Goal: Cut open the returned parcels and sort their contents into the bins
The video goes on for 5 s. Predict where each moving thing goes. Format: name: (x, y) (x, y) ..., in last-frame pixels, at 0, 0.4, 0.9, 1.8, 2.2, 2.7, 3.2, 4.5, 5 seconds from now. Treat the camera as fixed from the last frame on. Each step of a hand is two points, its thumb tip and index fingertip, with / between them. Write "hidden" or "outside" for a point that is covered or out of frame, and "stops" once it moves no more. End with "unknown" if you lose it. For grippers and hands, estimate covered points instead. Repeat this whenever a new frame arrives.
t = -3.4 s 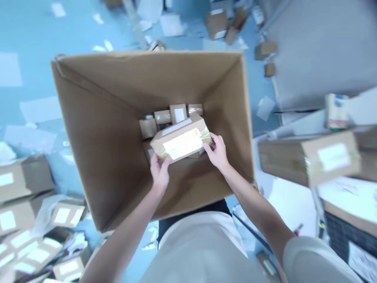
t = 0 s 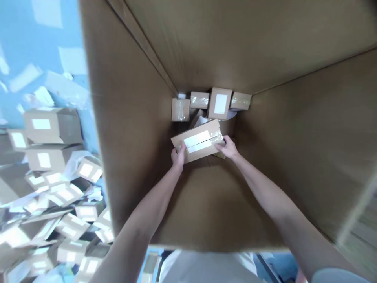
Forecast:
long taped cardboard parcel: (198, 141) outside outside outside outside outside outside outside outside
left hand: (183, 144)/(181, 144) outside/(253, 278) unknown
right hand: (215, 145)/(219, 138) outside outside outside unknown

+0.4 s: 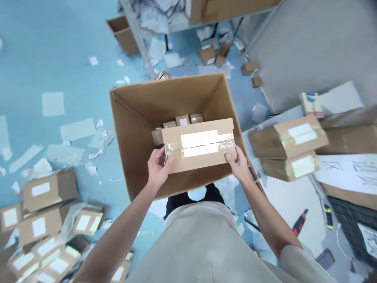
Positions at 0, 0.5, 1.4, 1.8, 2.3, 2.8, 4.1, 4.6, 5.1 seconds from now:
long taped cardboard parcel: (199, 145) (345, 242) (323, 215) (322, 214) (315, 209) (317, 205) (330, 217) (325, 210) (314, 205)
left hand: (173, 157)/(169, 147) (324, 235)/(321, 220) (314, 196)/(314, 189) (308, 210)/(303, 187) (305, 203)/(295, 194) (314, 189)/(298, 184) (330, 199)/(313, 195) (323, 189)/(308, 189) (302, 200)/(293, 191)
right hand: (226, 154)/(229, 143) (369, 277)/(369, 261) (330, 242)/(327, 237) unknown

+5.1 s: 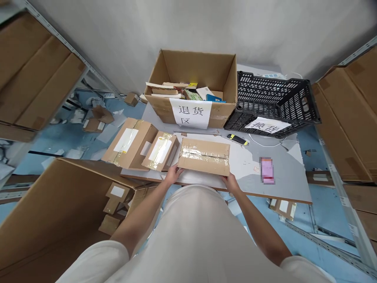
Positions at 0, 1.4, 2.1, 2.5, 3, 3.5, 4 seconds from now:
red and black utility knife: (226, 180) (226, 180) (226, 180) (226, 180) (226, 172) (212, 164) (192, 153)
left hand: (186, 170)/(185, 164) (177, 168)/(177, 160) (181, 161)/(180, 163) (183, 151)/(180, 160) (185, 159)/(180, 151) (194, 169)/(193, 158) (194, 169)/(193, 158)
right hand: (221, 177)/(220, 173) (225, 175)/(225, 166) (224, 166)/(224, 169) (223, 158)/(224, 166) (224, 174)/(228, 167) unknown

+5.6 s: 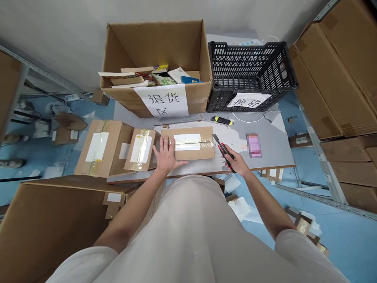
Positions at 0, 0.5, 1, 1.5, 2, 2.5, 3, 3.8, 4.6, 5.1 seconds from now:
red and black utility knife: (224, 153) (226, 155) (231, 153) (223, 141) (213, 127) (219, 168) (216, 165) (226, 133) (230, 154) (233, 155)
left hand: (187, 161)/(173, 139) (189, 160)/(172, 138) (192, 158)/(173, 138) (166, 141)/(166, 138) (180, 162)/(177, 162) (178, 123)/(177, 114) (178, 122)/(179, 115) (168, 150)/(167, 150) (193, 160)/(181, 138) (194, 159)/(181, 138)
right hand: (225, 155)/(225, 144) (230, 163)/(224, 152) (233, 153)/(232, 149) (223, 140)/(224, 139) (212, 128)/(213, 126) (219, 165)/(217, 163) (217, 163)/(216, 161) (225, 131)/(225, 130) (229, 155)/(230, 144) (232, 157)/(228, 145)

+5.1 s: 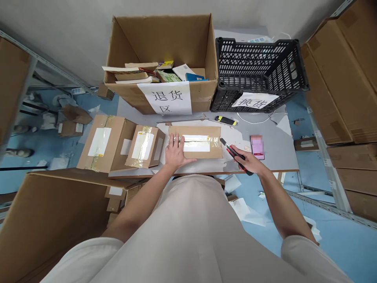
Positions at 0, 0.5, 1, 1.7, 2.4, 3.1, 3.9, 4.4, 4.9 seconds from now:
red and black utility knife: (236, 156) (240, 168) (237, 157) (226, 142) (227, 159) (226, 136) (187, 138) (199, 138) (248, 140)
left hand: (195, 158)/(183, 137) (195, 158)/(183, 137) (186, 159)/(168, 139) (174, 139)/(172, 147) (171, 164)/(170, 155) (173, 141)/(173, 143) (187, 154)/(185, 145) (187, 153)/(185, 145) (190, 153)/(186, 143)
right hand: (234, 158)/(231, 146) (238, 168)/(232, 156) (232, 160)/(233, 154) (219, 143)/(223, 143) (221, 163)/(223, 157) (219, 138)/(224, 142) (193, 141)/(181, 136) (207, 139)/(198, 137) (253, 150)/(247, 138)

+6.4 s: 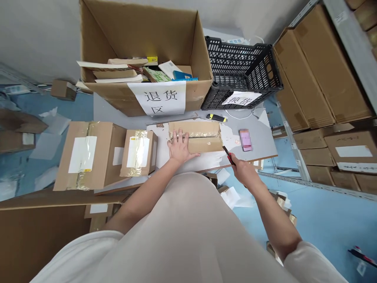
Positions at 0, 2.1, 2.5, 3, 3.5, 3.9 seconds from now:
red and black utility knife: (230, 158) hidden (228, 147) (226, 146) (235, 154) (238, 152)
left hand: (200, 154)/(188, 134) (177, 160)/(165, 155) (195, 158)/(178, 138) (196, 158)/(177, 138) unknown

